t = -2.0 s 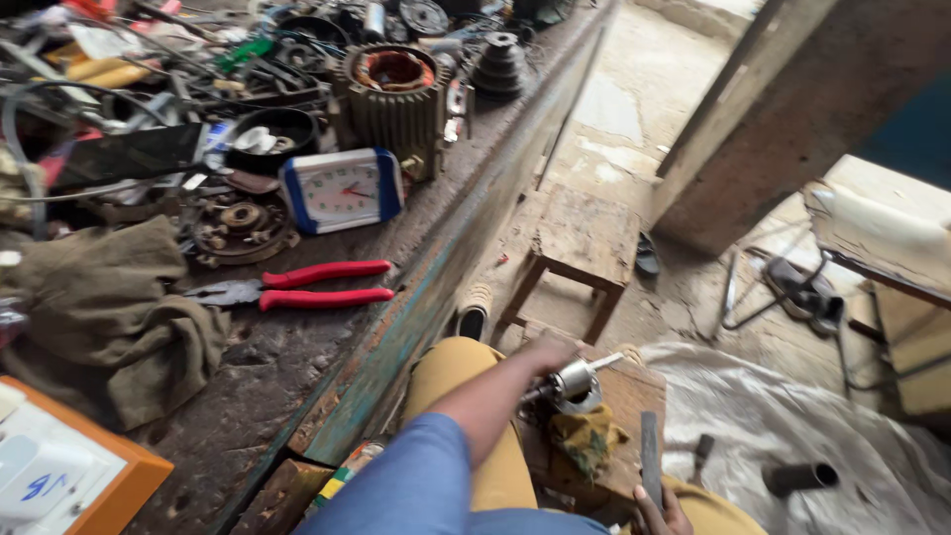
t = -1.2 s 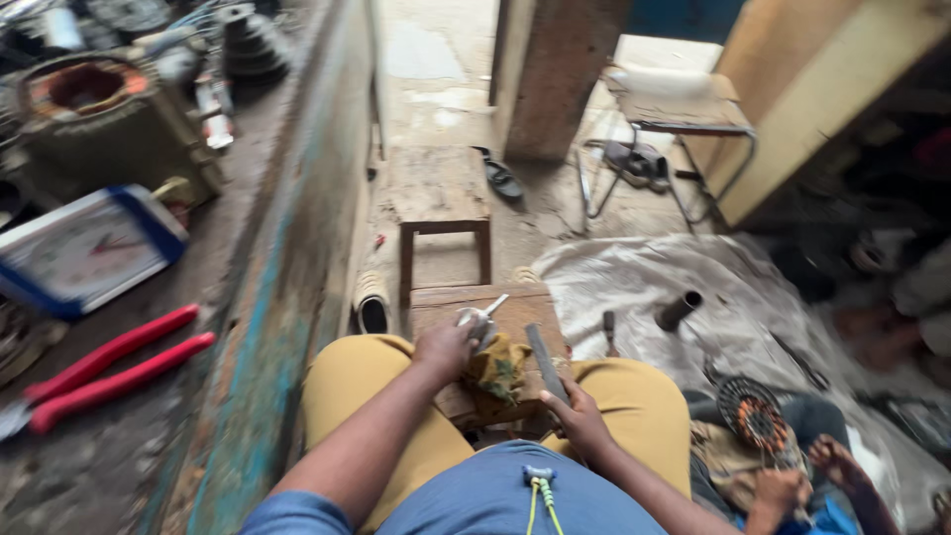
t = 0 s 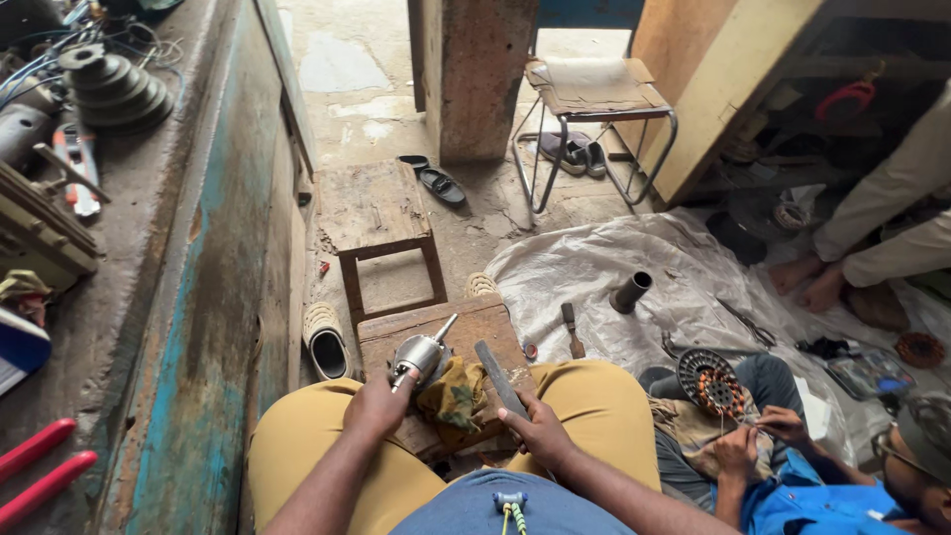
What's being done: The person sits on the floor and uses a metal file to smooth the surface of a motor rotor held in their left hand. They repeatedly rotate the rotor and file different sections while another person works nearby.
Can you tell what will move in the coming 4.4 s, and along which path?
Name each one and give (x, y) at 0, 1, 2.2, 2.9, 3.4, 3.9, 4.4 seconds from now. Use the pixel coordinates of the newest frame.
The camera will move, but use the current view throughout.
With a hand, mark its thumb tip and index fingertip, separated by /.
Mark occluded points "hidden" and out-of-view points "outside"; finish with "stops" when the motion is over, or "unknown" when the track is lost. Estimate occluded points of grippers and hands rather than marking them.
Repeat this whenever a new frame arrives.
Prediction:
flat metal file: (504, 386) (492, 381) (454, 370) (529, 325) (503, 370) (526, 318) (503, 333)
left hand: (413, 372)/(389, 385) (421, 374)/(413, 404) (412, 359)/(434, 393) (413, 356)/(432, 391) (415, 359)/(434, 394) (415, 357)/(439, 392) (413, 356)/(429, 394)
right hand: (500, 413)/(499, 399) (494, 412)/(493, 391) (477, 396)/(462, 361) (543, 327)/(505, 297) (515, 370)/(479, 361) (591, 321)/(497, 330) (561, 324)/(479, 344)

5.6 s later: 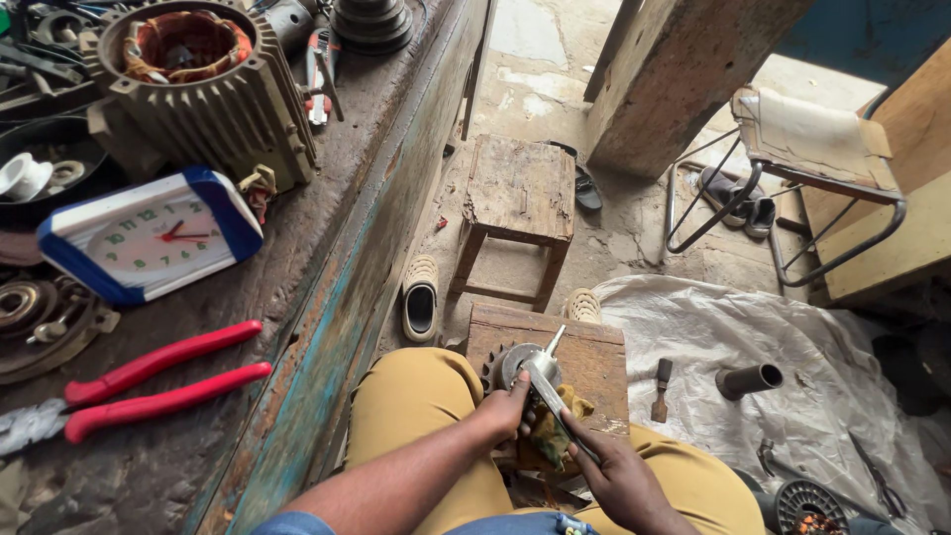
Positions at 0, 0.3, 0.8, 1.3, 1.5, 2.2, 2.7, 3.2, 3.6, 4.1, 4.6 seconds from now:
silver motor rotor with shaft: (541, 370) (535, 372) (540, 373) (539, 368) (533, 370) (538, 368) (535, 367) (537, 374) (539, 377) (537, 378) (543, 403)
flat metal file: (559, 409) (540, 358) (537, 362) (536, 370) (545, 347) (541, 379) (544, 385) (569, 420) (603, 436) (592, 465) (749, 441)
left hand: (526, 373)/(529, 420) (526, 378)/(524, 422) (526, 379)/(525, 423) (514, 368)/(523, 413) (512, 368)/(523, 411) (512, 368)/(521, 410) (511, 368)/(517, 412) (514, 369)/(517, 414) (521, 369)/(517, 414) (532, 392)/(510, 406) (470, 322)/(526, 317)
right hand: (570, 451)/(562, 409) (549, 393)/(543, 360) (544, 397)/(537, 364) (548, 409)/(541, 372) (548, 385)/(542, 355) (553, 422)/(546, 384) (551, 423)/(547, 384) (575, 461)/(576, 418) (592, 467)/(607, 430) (583, 484)/(592, 442) (766, 492)/(719, 430)

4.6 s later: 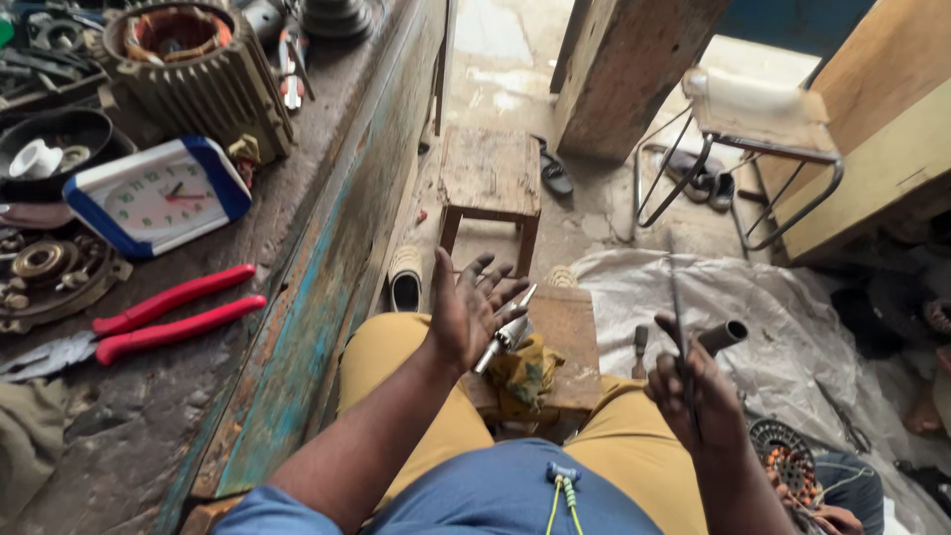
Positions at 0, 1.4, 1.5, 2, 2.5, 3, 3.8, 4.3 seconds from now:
flat metal file: (681, 330) (645, 305) (631, 323) (613, 332) (847, 422) (847, 408) (678, 313) (620, 359)
left hand: (436, 260)/(490, 260) (460, 312)/(485, 330) (463, 313)/(481, 328) (464, 310)/(480, 321) (468, 314)/(476, 324) (469, 315)/(476, 329) (468, 316)/(485, 334) (471, 314)/(477, 329)
right hand: (695, 366)/(658, 327) (711, 313)/(617, 299) (690, 320)/(603, 314) (668, 328)/(584, 327) (939, 429)/(819, 372) (842, 431)/(748, 395) (694, 316)/(677, 292) (636, 400)/(571, 422)

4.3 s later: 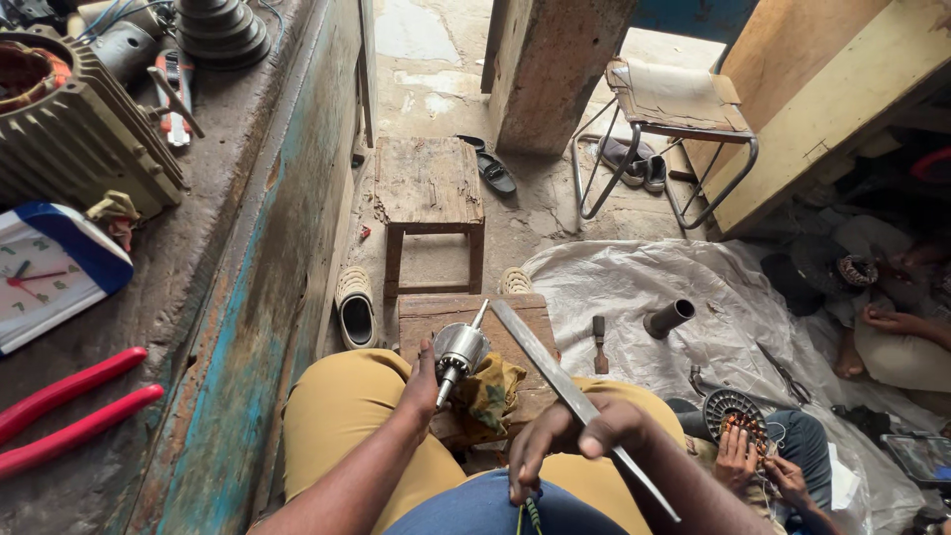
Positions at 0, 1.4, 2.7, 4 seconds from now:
flat metal file: (572, 397) (648, 414) (601, 437) (568, 352)
left hand: (424, 341)/(435, 352) (425, 351)/(445, 360) (432, 330)/(448, 339) (468, 342)/(436, 319)
right hand: (594, 443)/(529, 475) (638, 403)/(551, 314) (590, 470)/(518, 402) (532, 388)/(528, 361)

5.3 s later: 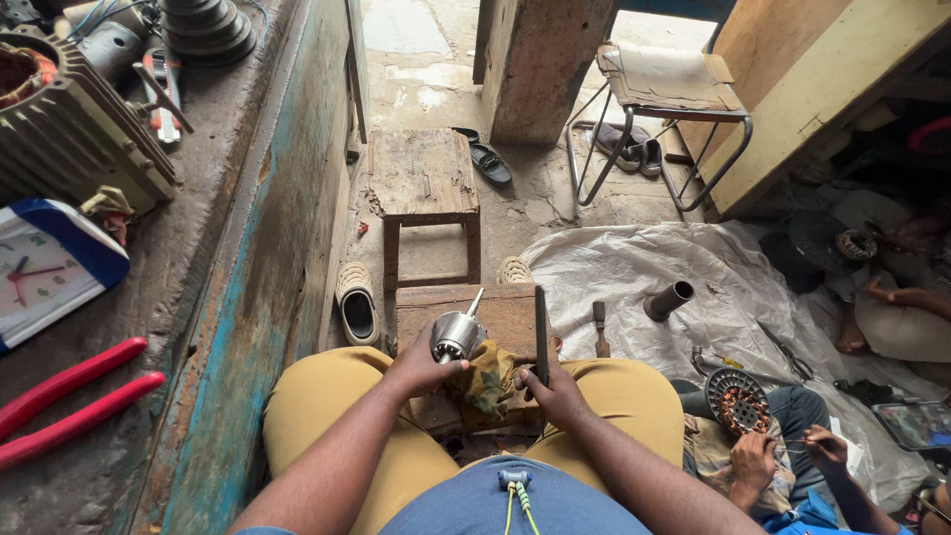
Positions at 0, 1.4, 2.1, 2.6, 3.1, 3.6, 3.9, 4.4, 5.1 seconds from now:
silver motor rotor with shaft: (458, 336) (465, 339) (478, 336) (477, 341) (477, 337) (479, 332) stops
flat metal file: (541, 345) (552, 361) (534, 355) (535, 359) (533, 347) (497, 349) (526, 325) (516, 331) (484, 320)
left hand: (465, 369)/(430, 317) (460, 335)/(436, 319) (465, 379)/(447, 313) (471, 376)/(449, 317) (470, 377)/(447, 385) (466, 344)/(473, 377) (472, 342)/(473, 373) (457, 330)/(479, 367) (462, 335)/(477, 369)
right hand: (521, 371)/(517, 361) (527, 380)/(518, 370) (514, 376)/(507, 372) (513, 383)/(509, 371) (516, 372)/(522, 350) (513, 377)/(512, 351) (532, 360)/(536, 333) (522, 358)/(528, 330) (501, 344)/(492, 322)

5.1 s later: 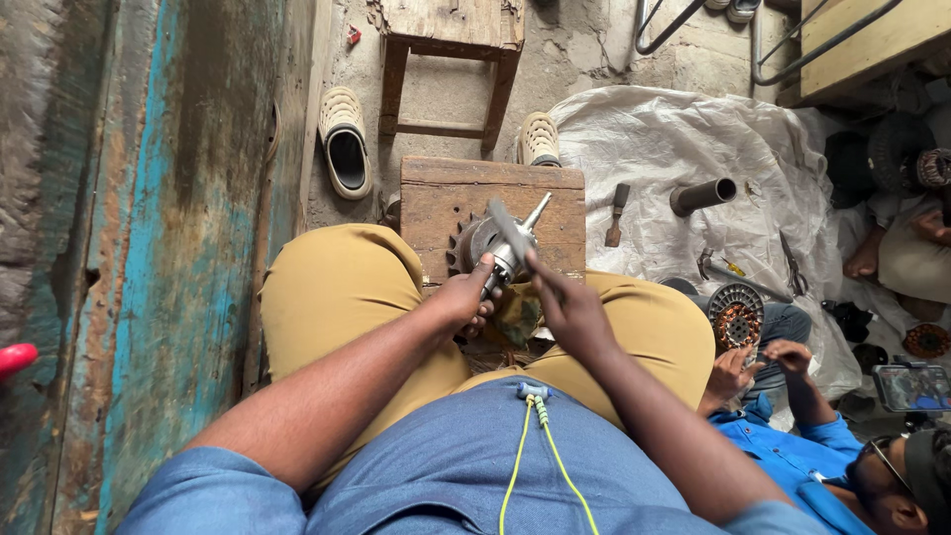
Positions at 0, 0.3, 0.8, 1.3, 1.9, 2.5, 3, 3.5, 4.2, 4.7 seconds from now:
flat metal file: (520, 247) (522, 251) (523, 248) (519, 210) (552, 248) (532, 254) (520, 234) (514, 248) (523, 210) (506, 234)
right hand: (536, 282)/(530, 251) (535, 280)/(528, 249) (534, 281)/(528, 249) (531, 255)/(529, 225) (557, 286)/(559, 256) (546, 291)/(541, 263) (536, 271)/(528, 240) (533, 280)/(523, 249) (534, 255)/(531, 226) (526, 270)/(518, 242)

